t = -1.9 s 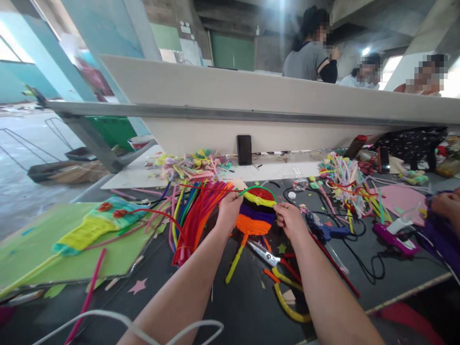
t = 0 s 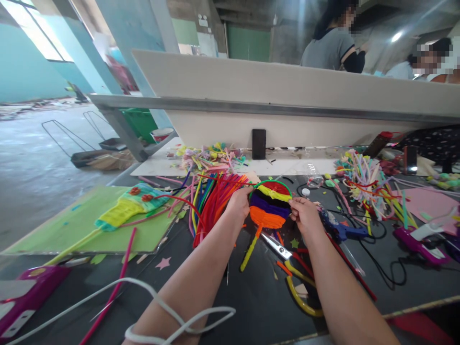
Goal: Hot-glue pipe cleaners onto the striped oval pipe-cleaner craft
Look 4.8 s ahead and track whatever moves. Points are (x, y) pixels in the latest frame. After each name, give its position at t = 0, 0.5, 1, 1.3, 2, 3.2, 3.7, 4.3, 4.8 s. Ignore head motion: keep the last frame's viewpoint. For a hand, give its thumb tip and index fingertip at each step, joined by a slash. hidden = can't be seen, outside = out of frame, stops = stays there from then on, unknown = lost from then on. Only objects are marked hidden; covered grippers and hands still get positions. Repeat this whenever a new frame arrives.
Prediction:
striped oval pipe-cleaner craft with yellow stem: (270, 206) (267, 207) (269, 221) (267, 236) (257, 230) (260, 228) (280, 192) (279, 195) (279, 198)
green pipe cleaner: (272, 181) (273, 181) (264, 182) (269, 189) (266, 199) (258, 195) (257, 183) stops
left hand: (256, 188)/(258, 186) (255, 191)/(256, 188) (252, 192)/(253, 181) (261, 190)/(267, 166) (261, 204)/(259, 207) (253, 194)/(258, 193) (275, 193)/(273, 193) (273, 193)/(270, 194) (271, 193)/(267, 197)
right hand: (292, 196)/(290, 201) (286, 201)/(290, 203) (282, 205)/(285, 206) (275, 212)/(277, 211) (272, 215)/(270, 214) (274, 211)/(275, 210) (293, 195)/(296, 193) (289, 199)/(291, 196) (290, 197)/(291, 195)

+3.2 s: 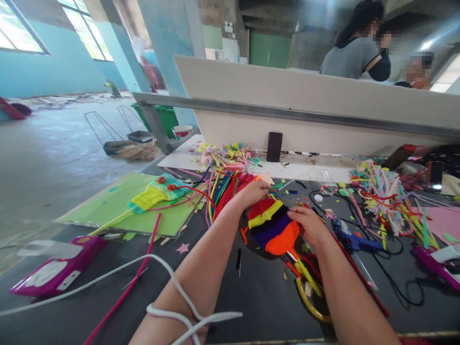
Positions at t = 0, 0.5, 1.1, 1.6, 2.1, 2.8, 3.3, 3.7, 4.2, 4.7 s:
striped oval pipe-cleaner craft with yellow stem: (272, 227) (295, 195) (294, 198) (293, 201) (293, 201) (296, 255) (280, 296) (262, 311) (256, 304) (256, 300)
green pipe cleaner: (272, 196) (273, 184) (272, 186) (273, 186) (275, 187) (274, 240) (294, 242) (286, 262) (278, 255) (274, 253)
left hand: (268, 194)/(273, 193) (290, 195)/(287, 195) (288, 195)/(285, 196) (286, 194)/(281, 198) (286, 200)/(278, 203) (285, 272)/(278, 261) (280, 240)/(285, 241) (274, 253)/(285, 254) (265, 260)/(272, 256) (263, 260)/(269, 257)
right hand: (288, 213)/(289, 211) (309, 199)/(311, 197) (303, 202)/(305, 200) (304, 201)/(304, 199) (294, 210)/(294, 198) (300, 259)/(299, 244) (306, 284)/(298, 263) (285, 299)/(278, 279) (278, 278)/(285, 236) (283, 264)/(279, 249)

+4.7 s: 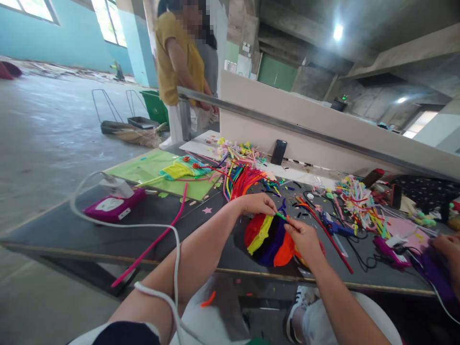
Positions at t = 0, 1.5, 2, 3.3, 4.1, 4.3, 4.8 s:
striped oval pipe-cleaner craft with yellow stem: (269, 241) (290, 231) (304, 215) (284, 207) stops
green pipe cleaner: (281, 217) (297, 209) (299, 190) (278, 177) (276, 171) (276, 176) (279, 177)
blue hot glue gun: (336, 228) (336, 228) (336, 228) (336, 228) (331, 224) (332, 224) (364, 210)
left hand: (275, 217)/(277, 218) (284, 206)/(282, 209) (284, 201)/(283, 203) (265, 187)/(263, 187) (266, 189)/(263, 187) (265, 189)/(262, 188) (268, 192)/(265, 191)
right hand: (286, 225)/(283, 218) (307, 219)/(307, 216) (323, 210)/(325, 208) (294, 220)/(295, 204) (341, 232)/(332, 221) (341, 230)/(334, 220) (358, 212)/(352, 207)

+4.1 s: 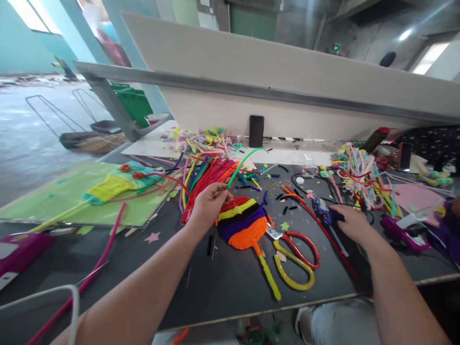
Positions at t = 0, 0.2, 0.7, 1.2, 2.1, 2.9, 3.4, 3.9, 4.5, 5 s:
striped oval pipe-cleaner craft with yellow stem: (242, 223) (242, 223) (242, 223) (242, 223) (242, 223) (242, 223) (242, 223) (243, 230) (241, 240) outside
green pipe cleaner: (241, 162) (243, 169) (247, 170) (242, 164) (287, 186) (256, 177) (246, 169) (254, 189) (257, 160) (277, 184)
blue hot glue gun: (327, 214) (328, 214) (369, 202) (323, 219) (293, 225) (294, 222) (306, 213) (296, 222) (303, 220) (368, 280)
left hand: (230, 192)/(228, 189) (229, 191)/(227, 189) (233, 195)/(231, 194) (243, 202)/(239, 203) (252, 208)/(254, 212) (262, 209)/(259, 209) (245, 194)/(239, 202) (240, 204)/(237, 203) (243, 203)/(238, 198) (248, 242)/(246, 221)
right hand: (341, 221)/(329, 208) (340, 219)/(331, 207) (361, 203)/(351, 196) (309, 229)/(304, 224) (283, 240)/(283, 236) (285, 237)/(281, 235) (294, 223)/(292, 222) (282, 230)/(284, 224) (291, 238)/(290, 228) (332, 285)/(332, 264)

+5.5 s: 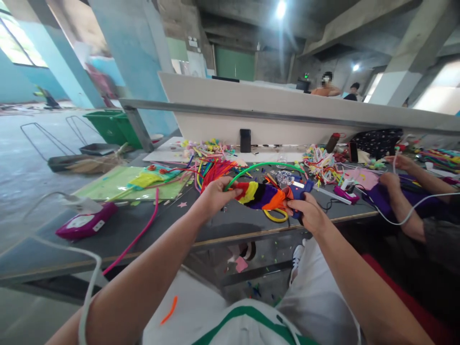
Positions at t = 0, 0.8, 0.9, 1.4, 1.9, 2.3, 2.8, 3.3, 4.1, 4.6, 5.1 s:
striped oval pipe-cleaner craft with yellow stem: (259, 196) (251, 188) (251, 184) (255, 171) (259, 172) (257, 164) (256, 174) (260, 178) (254, 177) stops
green pipe cleaner: (261, 165) (222, 176) (221, 176) (229, 166) (232, 173) (225, 170) (228, 175) (231, 178) (227, 176) (222, 176) (226, 176)
blue hot glue gun: (298, 190) (283, 179) (284, 178) (283, 178) (300, 176) (311, 178) (317, 175) (288, 180) (278, 180) stops
left hand: (244, 190)/(240, 190) (227, 189)/(225, 181) (227, 188)/(228, 181) (236, 180)/(243, 178) (251, 181)/(257, 180) (245, 173)/(251, 172) (248, 184)/(256, 180) (253, 191)/(260, 187) (253, 188)/(257, 187) stops
right hand: (289, 203)/(284, 197) (274, 186)/(276, 187) (274, 184)/(276, 184) (272, 184)/(273, 184) (287, 179)/(288, 181) (298, 179)/(300, 179) (309, 174)/(308, 174) (275, 184)/(276, 183) (264, 186)/(267, 186) stops

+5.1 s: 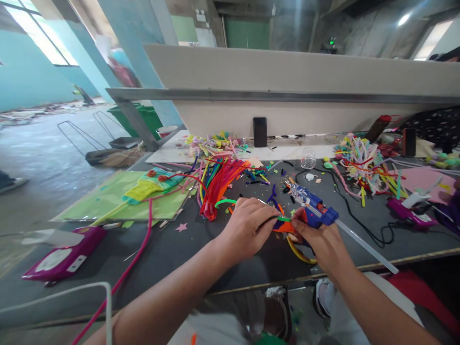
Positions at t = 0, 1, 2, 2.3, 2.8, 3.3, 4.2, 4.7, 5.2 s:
striped oval pipe-cleaner craft with yellow stem: (279, 223) (269, 216) stops
blue hot glue gun: (314, 209) (318, 234) (309, 230) (308, 230) (312, 230) (317, 230) (308, 232) (312, 232) (315, 231)
left hand: (276, 221)/(281, 217) (263, 201)/(264, 205) stops
right hand: (290, 219)/(296, 217) (301, 240)/(300, 234) (292, 240)/(297, 240) (288, 240)/(295, 241) unknown

